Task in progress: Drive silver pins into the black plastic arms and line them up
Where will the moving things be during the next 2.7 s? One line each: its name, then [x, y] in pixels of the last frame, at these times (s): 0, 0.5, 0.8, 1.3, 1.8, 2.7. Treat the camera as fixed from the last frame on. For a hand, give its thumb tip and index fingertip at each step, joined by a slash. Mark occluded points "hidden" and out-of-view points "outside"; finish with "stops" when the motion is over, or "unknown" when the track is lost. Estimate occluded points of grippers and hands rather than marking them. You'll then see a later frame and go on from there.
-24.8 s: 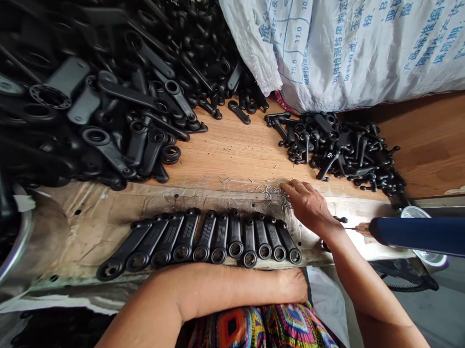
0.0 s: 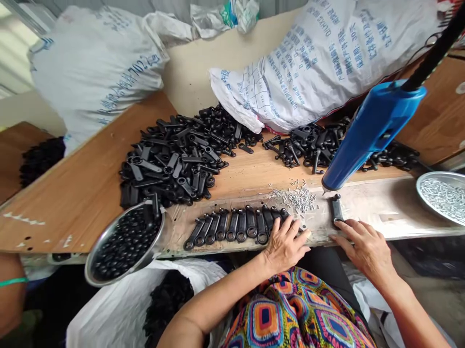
black plastic arm: [336, 211] [341, 220] [319, 235] [303, 217] [291, 231] [291, 231]
left hand: [307, 250]/[308, 232] [298, 242]/[304, 232] [299, 243]/[304, 230] [231, 235]/[232, 223] [242, 244]/[242, 231] [228, 249]/[227, 236]
right hand: [334, 235]/[336, 224] [344, 231]/[347, 238] [331, 247]/[332, 252] [311, 230]/[314, 230] [259, 214]/[255, 205] [232, 217]/[231, 208]

